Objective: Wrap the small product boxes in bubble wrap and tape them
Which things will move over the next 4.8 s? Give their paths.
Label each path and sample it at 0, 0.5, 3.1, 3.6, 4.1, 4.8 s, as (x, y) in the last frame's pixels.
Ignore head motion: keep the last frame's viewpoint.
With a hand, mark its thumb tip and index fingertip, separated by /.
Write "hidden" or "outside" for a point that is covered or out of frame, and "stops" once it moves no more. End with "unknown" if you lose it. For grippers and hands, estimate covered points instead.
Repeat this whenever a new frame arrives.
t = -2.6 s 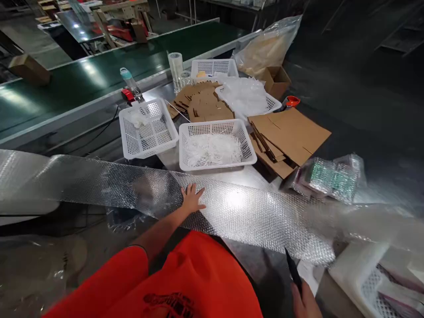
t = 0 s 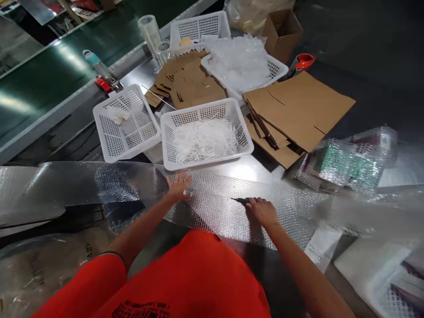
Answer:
black utility knife: (243, 201) (310, 219) (368, 220) (363, 219) (357, 219) (270, 213)
long bubble wrap strip: (205, 199) (206, 201) (218, 202) (216, 201) (214, 201) (219, 201)
left hand: (189, 198)/(191, 176) (187, 198)/(190, 175) (204, 212)/(205, 185) (206, 211)/(205, 184) (208, 213)/(208, 183) (230, 214)/(225, 185)
right hand: (248, 204)/(251, 202) (316, 224)/(321, 224) (355, 211)/(359, 217) unknown

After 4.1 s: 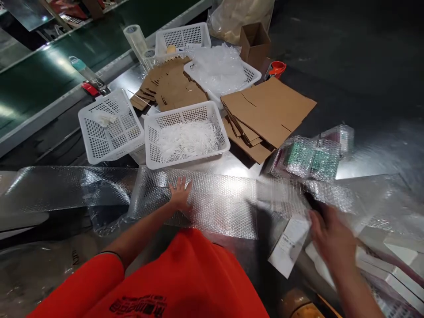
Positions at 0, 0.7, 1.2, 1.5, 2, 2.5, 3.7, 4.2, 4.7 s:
black utility knife: (313, 203) (248, 206) (248, 204) (254, 203) (275, 210) (259, 247) (264, 262) stops
long bubble wrap strip: (202, 200) (207, 200) (208, 202) (210, 203) (210, 202) (194, 197) (190, 189) stops
left hand: (191, 209)/(191, 181) (212, 209)/(207, 182) (212, 210)/(207, 183) (210, 210)/(207, 183) (212, 211)/(207, 180) (211, 210)/(221, 186) (208, 229)/(222, 216) (201, 230)/(203, 212) (196, 226)/(200, 211)
right hand: (293, 210)/(292, 202) (254, 208)/(258, 209) (253, 206)/(257, 206) (258, 206)/(261, 206) (282, 214)/(286, 217) (259, 249)/(266, 249) (351, 275)/(366, 268) unknown

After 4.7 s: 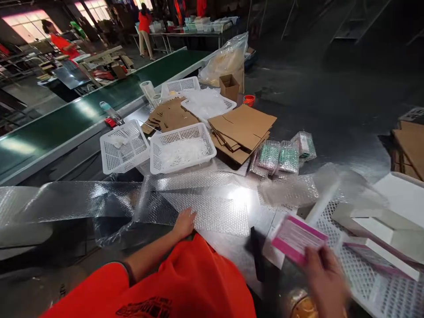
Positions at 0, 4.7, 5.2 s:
left hand: (192, 224)/(197, 213) (213, 209)/(205, 201) (216, 212)/(215, 204)

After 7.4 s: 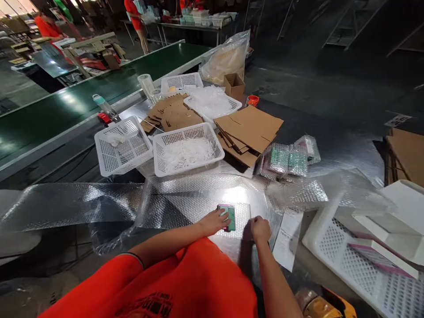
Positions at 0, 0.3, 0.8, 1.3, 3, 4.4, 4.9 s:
long bubble wrap strip: (185, 201) (186, 201) (182, 203) (182, 202) (185, 203) (169, 203) (165, 203)
flat pink and white box: (225, 217) (225, 217) (225, 211) (226, 213) (233, 220) (213, 215) (211, 214)
small green box: (225, 218) (225, 218) (225, 210) (225, 212) (227, 218) (210, 212) (203, 210)
small green box: (232, 219) (232, 218) (231, 209) (231, 212) (235, 217) (215, 212) hidden
left hand: (224, 226)/(230, 223) (223, 225)/(230, 222) (223, 225)/(229, 223) (223, 222)/(223, 225) (233, 215)/(228, 221) (215, 210)/(212, 218) (202, 212)/(202, 214)
right hand: (253, 219)/(253, 221) (249, 217)/(247, 222) (229, 210)/(229, 220) (228, 218)/(225, 221) (233, 219)/(242, 215) (216, 216)/(222, 212) (202, 216)/(216, 207)

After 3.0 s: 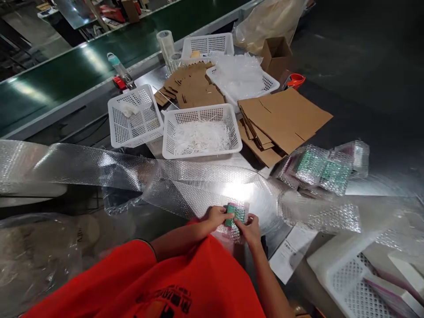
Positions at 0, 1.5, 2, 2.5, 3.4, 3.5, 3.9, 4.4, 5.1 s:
long bubble wrap strip: (189, 190) (174, 186) (169, 185) (166, 187) (164, 188) (164, 188) (165, 189) (172, 191) (167, 188)
flat pink and white box: (235, 218) (215, 208) (213, 206) (233, 218) (221, 214) (219, 215) (216, 214) (220, 214) (227, 213)
small green box: (230, 215) (211, 204) (205, 200) hidden hidden hidden (216, 212) hidden hidden
small green box: (238, 216) (217, 206) hidden hidden hidden hidden (220, 213) hidden hidden
left hand: (236, 214)/(230, 218) (218, 205)/(214, 212) (205, 203)/(204, 204) unknown
right hand: (236, 218)/(246, 216) (218, 212)/(226, 208) (203, 208)/(220, 202) (230, 218)/(240, 214) (218, 212)/(237, 209) (215, 213)/(228, 208) (211, 212)/(223, 206) unknown

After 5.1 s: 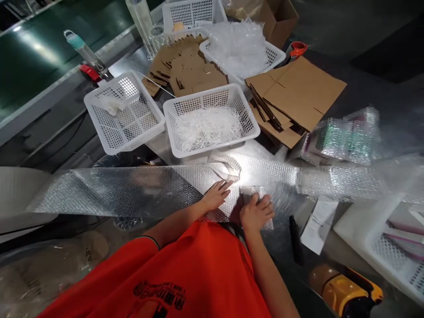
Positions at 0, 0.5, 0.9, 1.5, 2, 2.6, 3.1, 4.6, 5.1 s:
black utility knife: (296, 240) (296, 240) (294, 230) (290, 238) (235, 204) (240, 243) (310, 254) (318, 269) (318, 269)
long bubble wrap strip: (182, 189) (181, 189) (184, 191) (190, 196) (180, 194) (175, 193) (176, 193) (191, 206) (191, 206)
flat pink and white box: (254, 203) (253, 204) (254, 207) (254, 207) (254, 207) (254, 207) (254, 207) (251, 199) (270, 202)
small green box: hidden hidden (252, 205) (252, 205) (252, 205) (252, 205) (252, 205) (248, 198) (267, 200)
small green box: hidden hidden (258, 206) (258, 206) (258, 206) (258, 206) (258, 206) (255, 198) (275, 205)
left hand: (223, 200)/(230, 193) (224, 200)/(229, 187) (222, 200)/(228, 192) (220, 203)/(228, 191) (222, 203)/(228, 190) (222, 202)/(229, 189) (218, 202)/(226, 186) (253, 202)/(248, 197) (261, 198)/(255, 198)
right hand: (250, 203)/(255, 195) (246, 205)/(253, 194) (297, 229)/(310, 229) (292, 248)/(294, 245) (237, 217)/(237, 209) (242, 243)/(241, 232) (297, 246)/(315, 252) (249, 207)/(254, 199) (262, 208)/(266, 205)

